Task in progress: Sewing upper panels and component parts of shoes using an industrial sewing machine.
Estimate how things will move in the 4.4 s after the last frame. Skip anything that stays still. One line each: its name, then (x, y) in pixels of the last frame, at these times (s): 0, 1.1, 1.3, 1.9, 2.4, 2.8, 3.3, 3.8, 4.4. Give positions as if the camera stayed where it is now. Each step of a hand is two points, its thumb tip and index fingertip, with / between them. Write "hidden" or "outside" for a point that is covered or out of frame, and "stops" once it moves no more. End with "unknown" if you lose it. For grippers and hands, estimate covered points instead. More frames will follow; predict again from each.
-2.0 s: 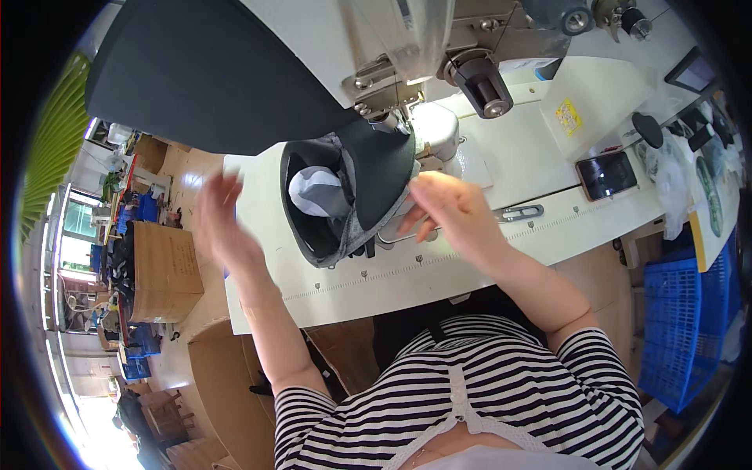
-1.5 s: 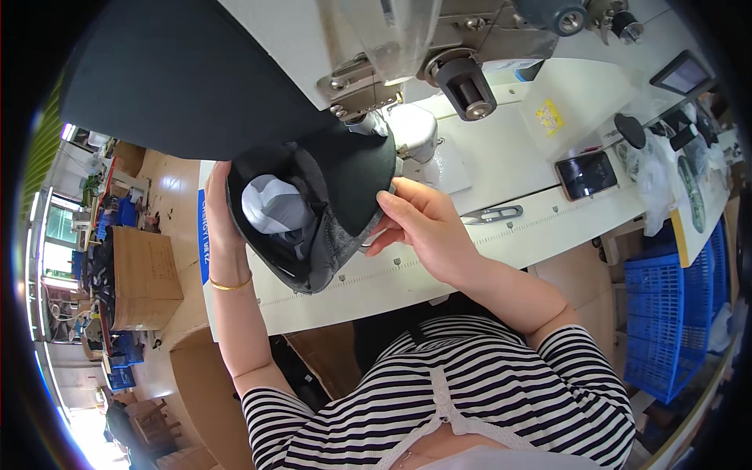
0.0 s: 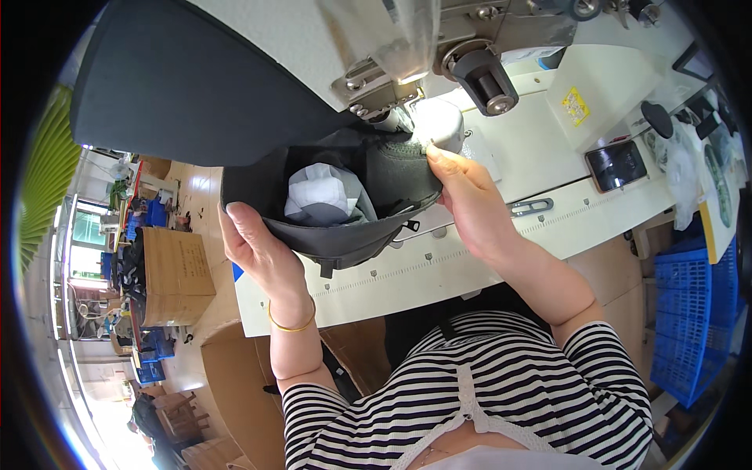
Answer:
black boot upper: (331, 197) (318, 223) (328, 236) (358, 278) (291, 164) hidden hidden hidden hidden
left hand: (225, 205)/(261, 218) (235, 244)/(242, 224) (307, 311)/(294, 306) (379, 337)/(385, 335) (306, 196)/(310, 181) (357, 104)/(332, 76) (389, 394)/(362, 388) (378, 375)/(372, 379) (371, 319)/(366, 327)
right hand: (431, 150)/(417, 179) (399, 216)/(392, 225) (390, 217)/(382, 213) (383, 225)/(379, 220) (437, 226)/(422, 210) (421, 286)/(408, 288) (379, 349)/(371, 348) (298, 335)/(286, 332) (268, 331)/(247, 318)

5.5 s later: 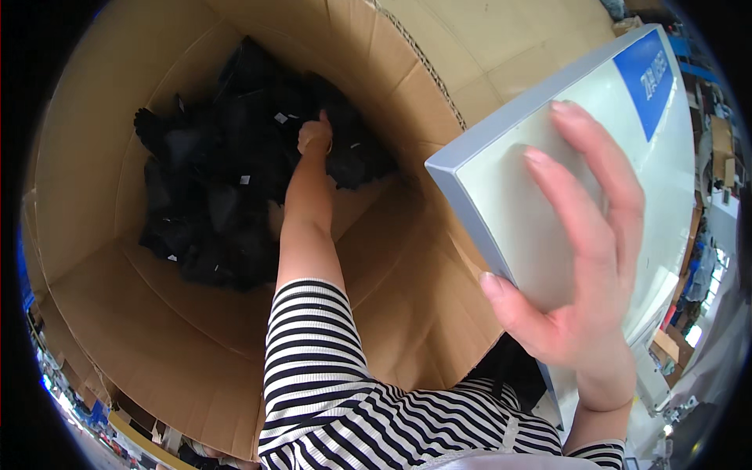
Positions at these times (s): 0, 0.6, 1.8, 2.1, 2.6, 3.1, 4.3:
black boot upper: (356, 160) (327, 241) (588, 401) (590, 405) (649, 392) (653, 410) (664, 420)
black boot upper: hidden (296, 198) (698, 169) (731, 246) hidden hidden hidden
left hand: (326, 112)/(304, 127) (287, 200)/(281, 215) unknown
right hand: (518, 254)/(539, 157) (501, 257)/(551, 177) (577, 423)/(588, 407) (583, 424)/(594, 407) (628, 419)/(642, 393) (621, 429)/(622, 421) (642, 427)/(633, 426)

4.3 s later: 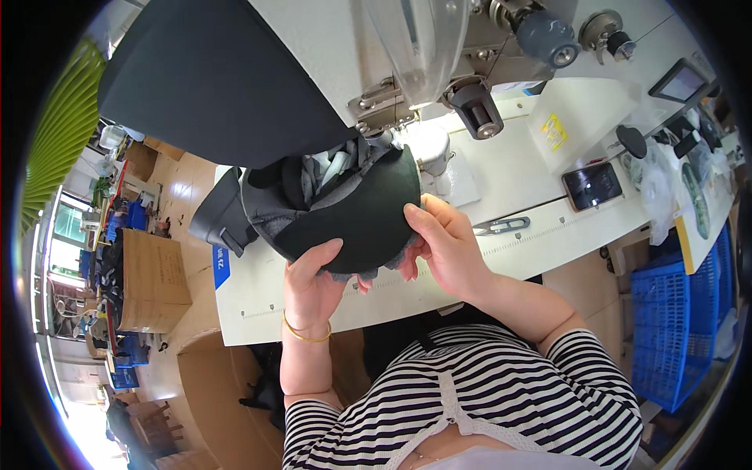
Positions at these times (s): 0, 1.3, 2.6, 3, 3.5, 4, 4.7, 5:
black boot upper: (333, 206) (330, 194) (324, 205) (334, 202) (325, 220) (327, 222) (320, 211) (319, 209)
left hand: (331, 241)/(346, 224) (347, 219)/(354, 196) (427, 205)/(423, 197) (243, 161)/(260, 150) (246, 168)/(262, 155) (233, 178)/(251, 164) (230, 194)/(245, 173) (233, 194)/(249, 177)
right hand: (413, 204)/(406, 228) (417, 181)/(401, 205) (423, 170)/(410, 190) (395, 207)/(381, 216) (407, 199)/(401, 223) (405, 209)/(407, 228) (414, 185)/(390, 193) (415, 182)/(388, 187)

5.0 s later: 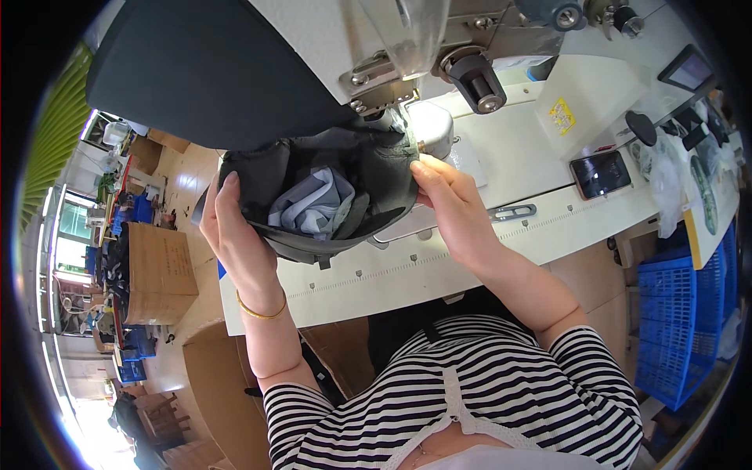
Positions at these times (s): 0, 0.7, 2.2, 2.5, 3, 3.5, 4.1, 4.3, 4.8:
black boot upper: hidden hidden (320, 248) (323, 237) (331, 190) (335, 187) (332, 185) (333, 176) (325, 170)
left hand: (230, 181)/(247, 163) (239, 164)/(250, 148) (274, 286)/(270, 273) (332, 274)/(346, 254) (337, 221)/(349, 198) (344, 226)/(352, 195) (340, 215)/(346, 186) (341, 202)/(347, 173) (348, 182)/(339, 153)
right hand: (416, 166)/(389, 171) (412, 172)/(395, 185) (362, 209)/(377, 223) (400, 198)/(403, 216) (422, 193)/(410, 210) (422, 190)/(408, 209) (417, 184)/(401, 200) (416, 171)/(400, 190) (418, 164)/(399, 185)

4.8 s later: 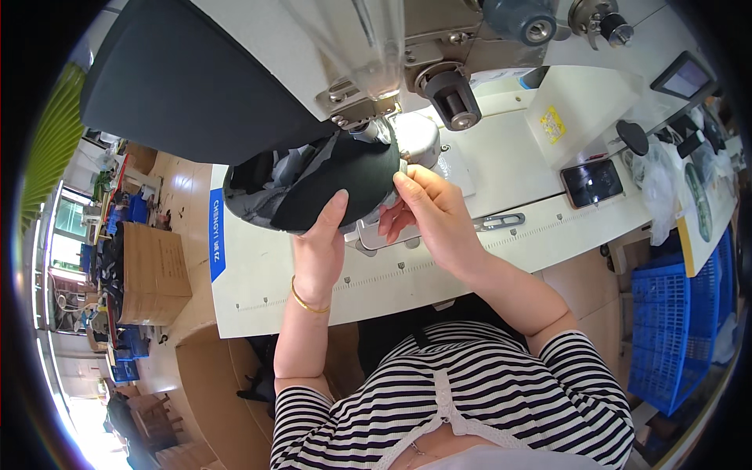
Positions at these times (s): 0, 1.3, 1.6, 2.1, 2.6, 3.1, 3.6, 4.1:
black boot upper: (313, 180) (334, 201) (330, 201) (315, 212) (313, 212) (313, 204) (312, 201) (288, 172)
left hand: (336, 192)/(328, 162) (273, 253)/(263, 237) (261, 167)/(303, 157) (231, 182)/(265, 162) (212, 211)/(242, 177) (217, 214)/(234, 172) (219, 205)/(235, 172) (242, 100)/(251, 92)
right hand: (404, 175)/(386, 195) (428, 177)/(406, 193) (383, 206)/(365, 210) (394, 193)/(375, 205) (401, 194)/(381, 198) (409, 171)/(384, 183) (409, 181)/(392, 198) (374, 246)/(353, 241)

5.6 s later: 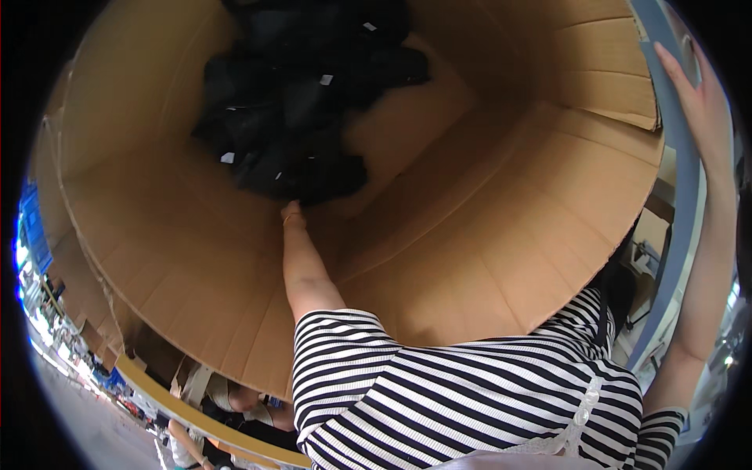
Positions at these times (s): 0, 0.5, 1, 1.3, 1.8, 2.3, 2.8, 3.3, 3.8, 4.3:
black boot upper: (329, 179) (373, 193) (375, 164) (434, 81) hidden (677, 407) (714, 324) (707, 326) hidden (723, 309)
black boot upper: hidden hidden (320, 113) (405, 157) hidden hidden hidden hidden hidden hidden
left hand: (297, 196)/(293, 202) (348, 197)/(338, 192) (350, 157)/(334, 152) (342, 112)/(331, 111) unknown

